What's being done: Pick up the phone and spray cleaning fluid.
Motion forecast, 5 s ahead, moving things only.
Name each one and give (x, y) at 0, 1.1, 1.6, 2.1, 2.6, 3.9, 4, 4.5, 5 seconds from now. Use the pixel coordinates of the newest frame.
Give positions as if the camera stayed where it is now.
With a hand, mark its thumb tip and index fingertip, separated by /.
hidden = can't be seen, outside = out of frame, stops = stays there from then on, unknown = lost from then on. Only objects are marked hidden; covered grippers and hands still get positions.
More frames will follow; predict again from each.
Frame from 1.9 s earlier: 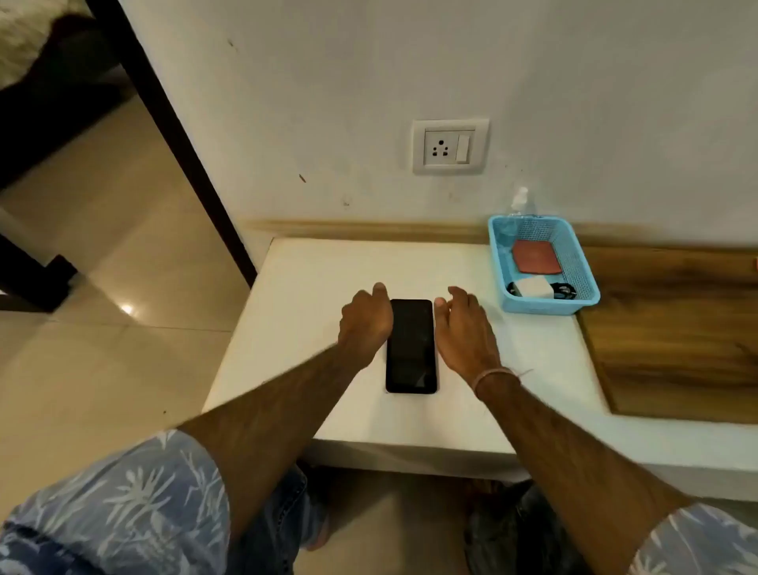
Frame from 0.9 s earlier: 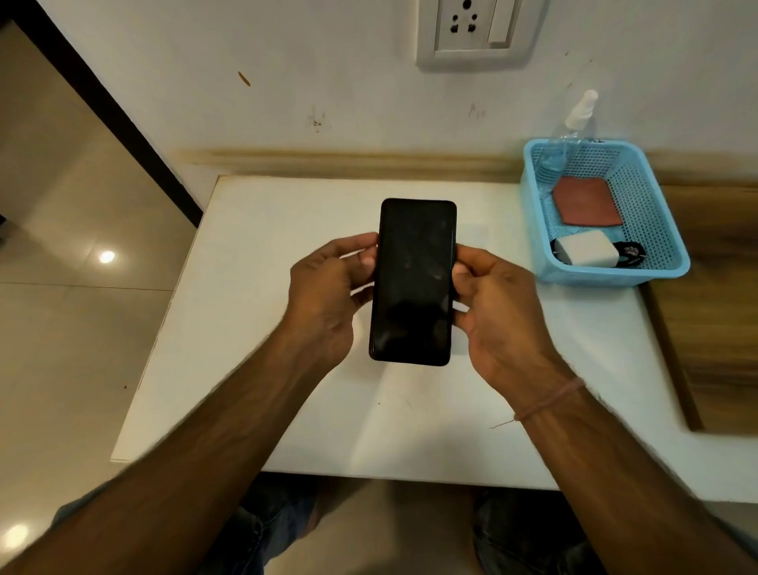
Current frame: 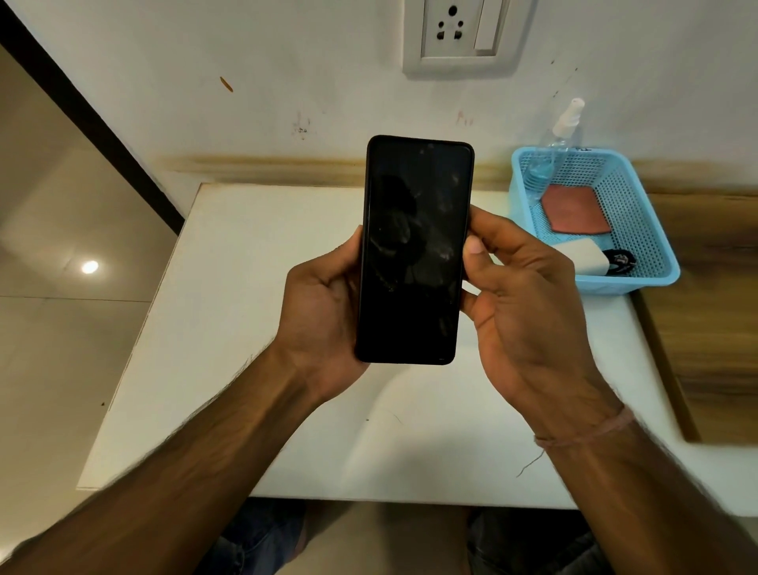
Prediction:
black smartphone: (415, 249) (403, 259) (396, 247) (388, 242) (381, 237) (383, 246) stops
clear spray bottle: (551, 154) (551, 154) (551, 154) (569, 146) (469, 167) (449, 247) (445, 248) (457, 244) (466, 283)
left hand: (360, 234)/(408, 232) (351, 228)/(403, 229) (351, 217)/(400, 219) (346, 211)/(395, 213) (339, 204)/(394, 205) (338, 214)/(392, 220) (337, 214)/(390, 220) (336, 219)/(384, 222) (334, 217)/(383, 219)
right hand: (462, 238)/(453, 206) (449, 243)/(438, 217) (544, 153)/(589, 130) (540, 158)/(569, 141) (460, 166)/(455, 131) (404, 235)/(468, 138) (406, 235)/(450, 144) (428, 229)/(462, 155) (429, 276)/(464, 195)

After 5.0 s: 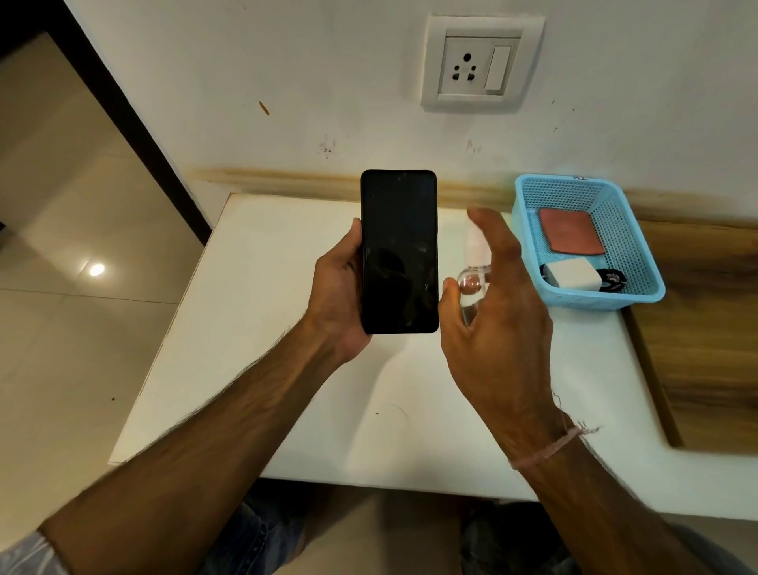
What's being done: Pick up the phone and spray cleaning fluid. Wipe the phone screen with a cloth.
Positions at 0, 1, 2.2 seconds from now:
clear spray bottle: (473, 287) (493, 238) (486, 244)
right hand: (440, 281)/(473, 212) (466, 236)/(509, 192) (459, 235)/(503, 204)

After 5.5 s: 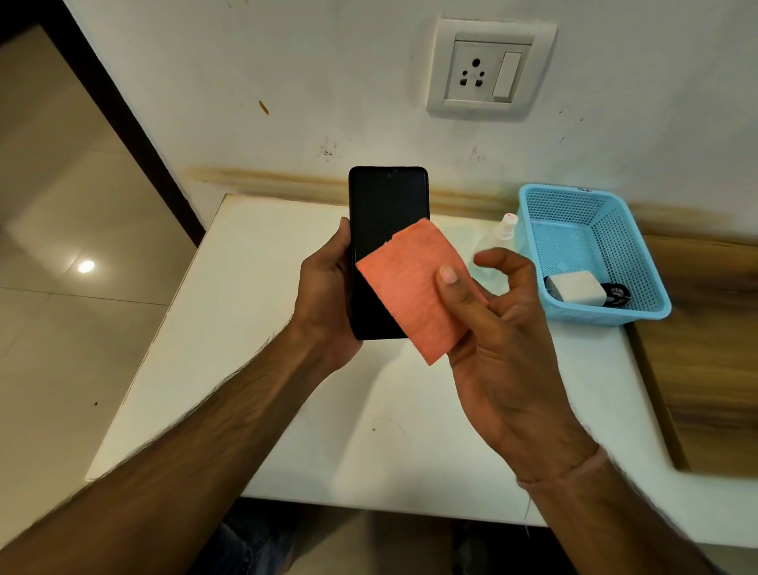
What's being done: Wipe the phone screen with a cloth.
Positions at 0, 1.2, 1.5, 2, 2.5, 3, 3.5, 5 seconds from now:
black smartphone: (384, 237) (391, 252) (393, 253) (396, 258) (388, 258) (387, 235) (367, 254) (370, 272)
orange-red cleaning cloth: (422, 288) (474, 263) (494, 267) (387, 326) (384, 328) (372, 291) (378, 184) (382, 190)
left hand: (343, 224)/(392, 235) (347, 223)/(395, 228) (348, 226)/(397, 228) (353, 226)/(418, 244) (347, 229)/(409, 236) (344, 232)/(412, 241) (337, 214)/(400, 218) (346, 224)/(400, 229)
right hand: (453, 271)/(466, 247) (470, 254)/(476, 235) (488, 245)/(494, 230) (397, 372)/(375, 315) (406, 370)/(374, 312) (368, 328)/(354, 269) (366, 222)/(359, 163) (371, 218)/(365, 163)

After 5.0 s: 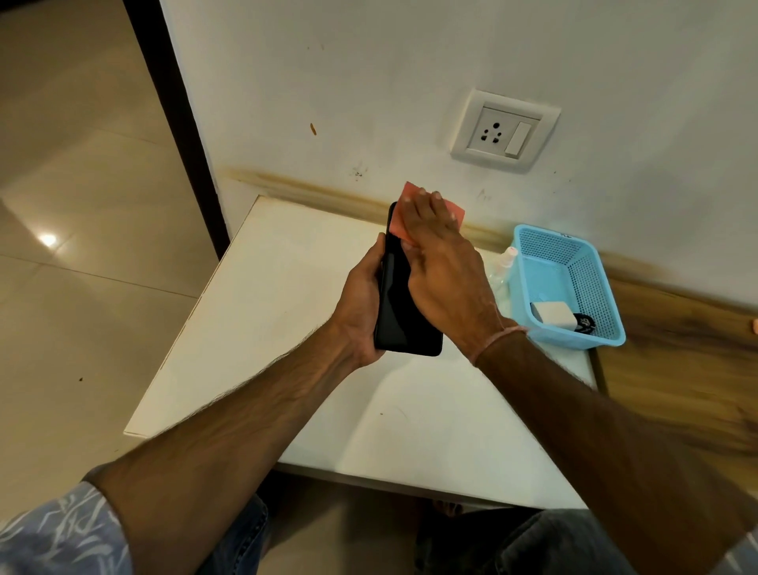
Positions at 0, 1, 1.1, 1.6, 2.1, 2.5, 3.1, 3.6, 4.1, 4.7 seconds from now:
black smartphone: (399, 280) (391, 270) (398, 272) (389, 276) (401, 247) (385, 289) (403, 269) (386, 300) (410, 271) (392, 293)
orange-red cleaning cloth: (423, 216) (426, 266) (426, 238) (423, 254) (413, 287) (409, 210) (393, 326) (411, 224) (396, 338) (420, 217)
left hand: (385, 238)/(428, 248) (370, 237)/(427, 250) (372, 237)/(425, 248) (372, 240)/(426, 255) (370, 231)/(421, 246) (385, 239)/(424, 245) (381, 232)/(432, 255) (393, 243)/(433, 252) (389, 235)/(440, 259) (398, 243)/(433, 250)
right hand: (409, 236)/(409, 192) (414, 294)/(414, 251) (416, 256)/(417, 215) (407, 280)/(414, 234) (404, 308)/(405, 265) (392, 236)/(391, 195) (382, 356)/(383, 306) (392, 248)/(392, 208) (383, 372)/(382, 320) (397, 248)/(399, 206)

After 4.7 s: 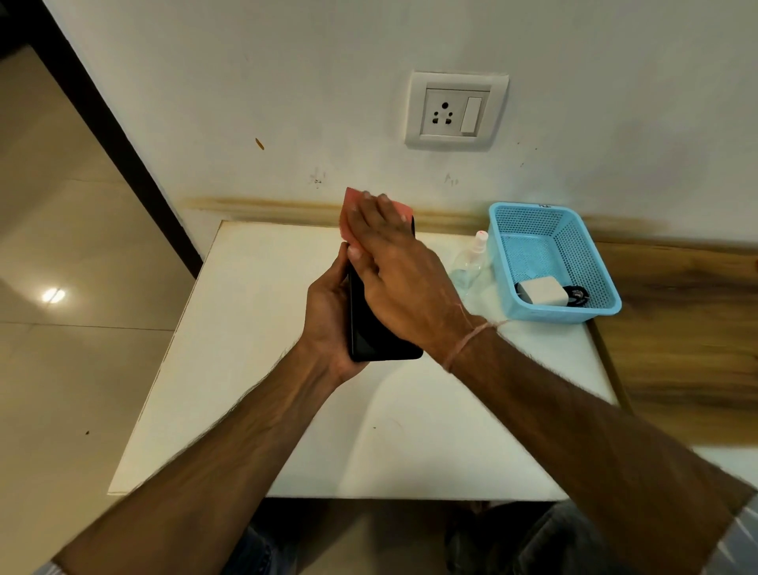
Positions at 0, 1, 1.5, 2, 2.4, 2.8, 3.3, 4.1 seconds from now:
black smartphone: (361, 301) (378, 277) (375, 259) (376, 282) (376, 278) (366, 287) (382, 284) (375, 287)
orange-red cleaning cloth: (373, 218) (376, 339) (382, 299) (405, 298) (375, 343) (396, 272) (413, 295) (407, 284)
left hand: (357, 249)/(398, 248) (348, 245)/(407, 259) (348, 243)/(404, 257) (360, 247)/(414, 261) (339, 237)/(405, 258) (357, 242)/(415, 264) stops
right hand: (354, 255)/(350, 210) (372, 381)/(363, 333) (377, 334)/(370, 287) (407, 321)/(396, 282) (380, 377)/(364, 331) (380, 305)/(381, 260) (412, 323)/(405, 280) (404, 314)/(398, 271)

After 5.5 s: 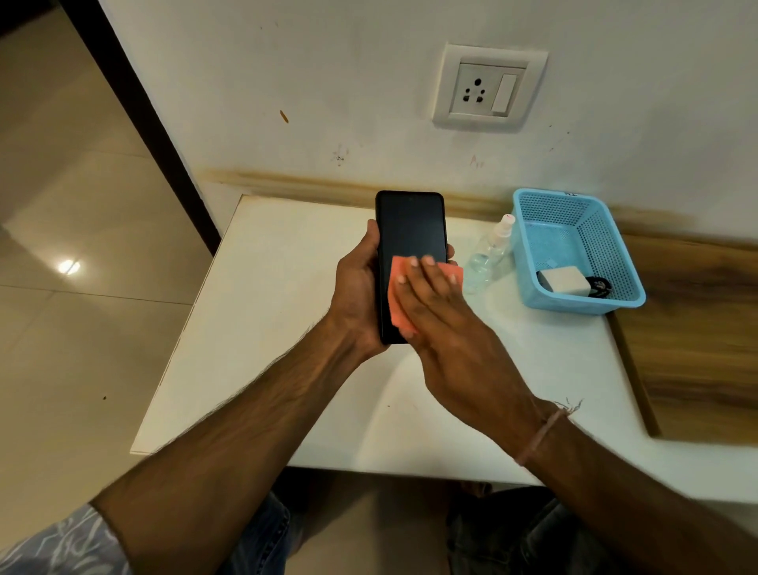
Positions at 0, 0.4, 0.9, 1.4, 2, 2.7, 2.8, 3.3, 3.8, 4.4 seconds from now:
black smartphone: (412, 247) (412, 263) (414, 270) (407, 272) (407, 265) (409, 271) (398, 270) (406, 265) (399, 279) (409, 256)
orange-red cleaning cloth: (420, 293) (444, 314) (439, 205) (442, 257) (443, 328) (431, 220) (430, 256) (427, 319) (417, 220) (415, 298)
right hand: (411, 326)/(404, 275) (453, 339)/(436, 296) (425, 227)/(435, 182) (429, 289)/(430, 244) (436, 362)/(431, 316) (417, 251)/(418, 206) (417, 285)/(417, 238) (419, 345)/(416, 300) (400, 246)/(405, 201) (402, 329)/(403, 281)

